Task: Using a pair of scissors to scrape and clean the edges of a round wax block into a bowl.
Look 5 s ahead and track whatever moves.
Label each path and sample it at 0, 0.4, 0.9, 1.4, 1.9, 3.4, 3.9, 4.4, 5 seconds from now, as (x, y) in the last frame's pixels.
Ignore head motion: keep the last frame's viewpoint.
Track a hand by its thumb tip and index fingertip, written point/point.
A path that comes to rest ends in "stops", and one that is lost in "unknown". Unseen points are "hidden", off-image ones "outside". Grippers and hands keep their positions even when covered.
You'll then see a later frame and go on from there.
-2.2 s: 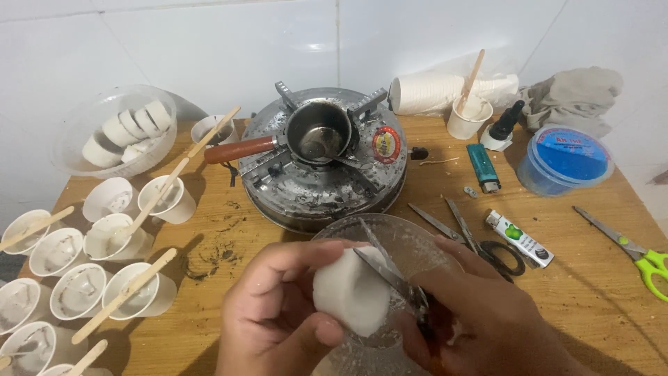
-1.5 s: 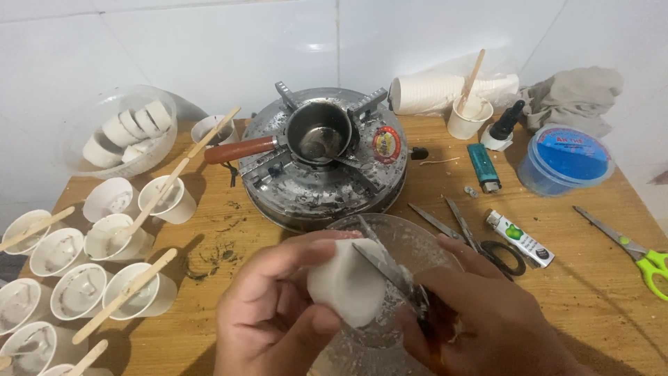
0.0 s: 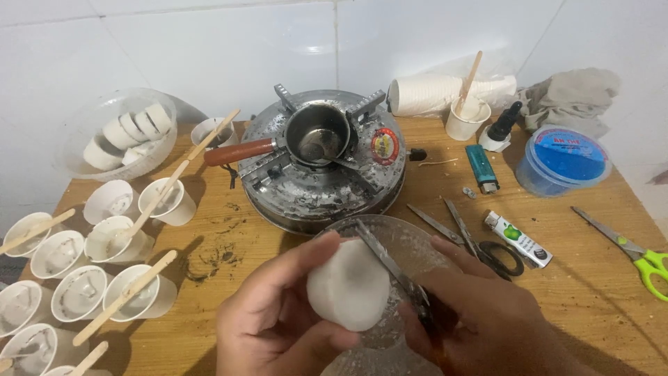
left hand: (361, 335)/(328, 242) (364, 326)/(324, 246) (353, 338)/(314, 247) (329, 322)/(319, 254) (346, 331)/(330, 239) (311, 300)/(309, 248) (359, 326)/(323, 258) (365, 334)/(324, 267) (364, 338)/(329, 255)
right hand: (409, 298)/(414, 304) (408, 306)/(406, 295) (412, 313)/(393, 249) (407, 313)/(400, 276) (405, 319)/(393, 258) (400, 311)/(401, 290) (396, 311)/(405, 289) (407, 312)/(399, 273) (403, 317)/(390, 253)

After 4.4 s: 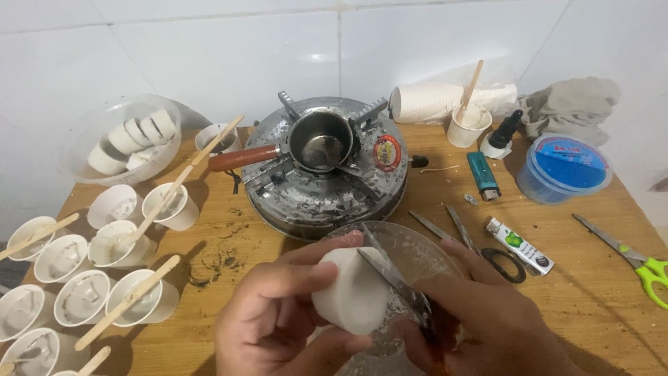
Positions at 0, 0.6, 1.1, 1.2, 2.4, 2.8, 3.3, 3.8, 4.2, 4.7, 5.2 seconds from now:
left hand: (370, 343)/(331, 275) (369, 347)/(334, 263) (352, 341)/(338, 255) (349, 337)/(325, 258) (369, 345)/(330, 257) (371, 358)/(329, 259) (368, 351)/(337, 251) (345, 343)/(329, 246) (368, 345)/(324, 248) (352, 342)/(343, 245) (373, 352)/(331, 256)
right hand: (411, 320)/(402, 281) (406, 325)/(394, 261) (397, 320)/(396, 266) (404, 320)/(397, 267) (413, 307)/(407, 283) (409, 312)/(402, 266) (405, 312)/(399, 277) (409, 319)/(395, 257) (411, 308)/(407, 302) (409, 310)/(418, 313) (409, 314)/(403, 295)

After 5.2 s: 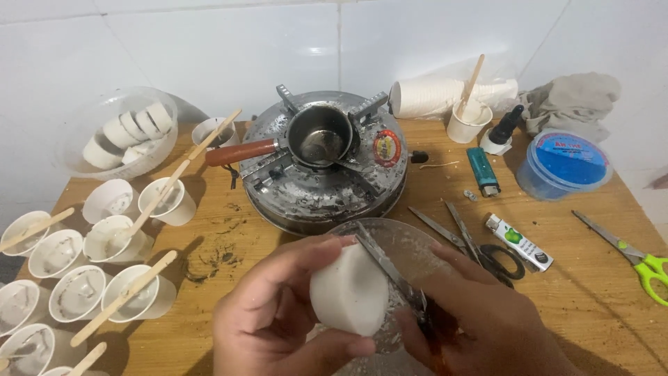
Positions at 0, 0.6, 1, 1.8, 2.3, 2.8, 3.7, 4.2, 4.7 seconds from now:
left hand: (375, 348)/(332, 251) (351, 316)/(321, 228) (357, 326)/(326, 251) (352, 331)/(349, 250) (324, 311)/(328, 254) (354, 330)/(335, 239) (365, 334)/(336, 239) (369, 332)/(340, 235) (354, 333)/(347, 230)
right hand: (410, 309)/(404, 291) (409, 326)/(392, 268) (413, 315)/(396, 261) (409, 327)/(396, 276) (404, 318)/(402, 291) (412, 310)/(419, 306) (411, 313)/(418, 303) (409, 310)/(414, 301) (406, 313)/(402, 280)

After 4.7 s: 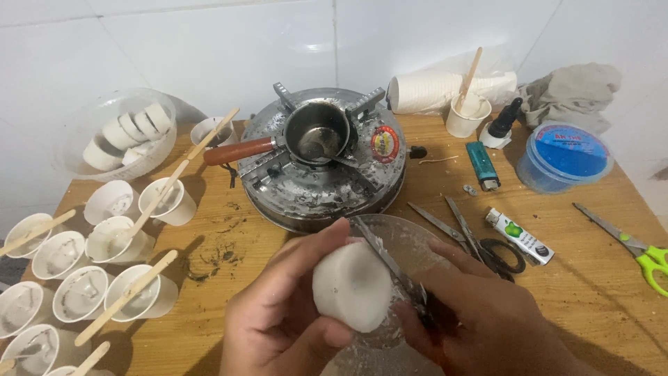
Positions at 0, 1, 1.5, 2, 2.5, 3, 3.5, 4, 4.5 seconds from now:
left hand: (347, 330)/(341, 227) (375, 335)/(335, 240) (337, 320)/(340, 228) (334, 326)/(335, 246) (335, 324)/(341, 235) (334, 322)/(329, 241) (335, 326)/(344, 238) (349, 341)/(325, 245) (332, 317)/(334, 234)
right hand: (404, 309)/(400, 276) (407, 323)/(396, 261) (403, 311)/(393, 264) (397, 324)/(391, 257) (405, 326)/(394, 257) (397, 317)/(389, 268) (392, 314)/(384, 261) (405, 320)/(391, 276) (395, 313)/(390, 280)

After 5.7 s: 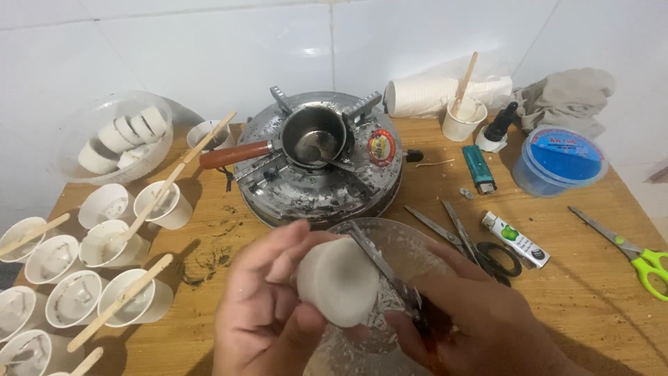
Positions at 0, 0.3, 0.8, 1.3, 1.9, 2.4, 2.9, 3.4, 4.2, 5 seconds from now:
left hand: (317, 312)/(296, 230) (345, 330)/(323, 251) (358, 336)/(329, 236) (354, 321)/(328, 227) (340, 320)/(315, 242) (317, 321)/(307, 242) (343, 325)/(302, 247) (342, 334)/(313, 257) (359, 345)/(318, 255) (338, 325)/(321, 227)
right hand: (401, 319)/(396, 282) (402, 318)/(394, 270) (399, 312)/(417, 314) (400, 312)/(405, 294) (399, 319)/(403, 297) (399, 317)/(401, 294) (399, 318)/(403, 292) (400, 314)/(414, 305) (400, 319)/(398, 289) (401, 316)/(395, 274)

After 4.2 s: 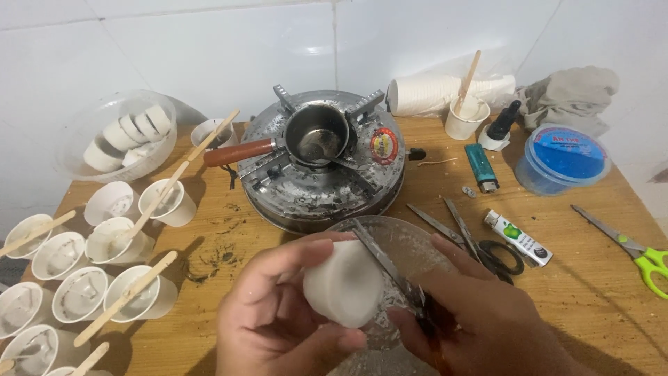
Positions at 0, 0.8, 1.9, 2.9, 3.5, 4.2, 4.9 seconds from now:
round white wax block: (343, 282) (344, 279) (341, 282) (338, 280) (338, 280) (354, 292) (310, 293)
scissors with dark reddish handles: (414, 297) (413, 295) (414, 293) (413, 293) (412, 291) (479, 269) (453, 267)
left hand: (363, 338)/(323, 250) (343, 318)/(326, 222) (358, 335)/(323, 238) (344, 325)/(334, 231) (355, 327)/(330, 225) (370, 321)/(338, 283) (345, 348)/(287, 267)
right hand: (403, 315)/(401, 285) (404, 311)/(398, 270) (402, 312)/(404, 282) (401, 309)/(395, 246) (396, 306)/(405, 285) (464, 294)/(502, 301) (471, 320)/(522, 295)

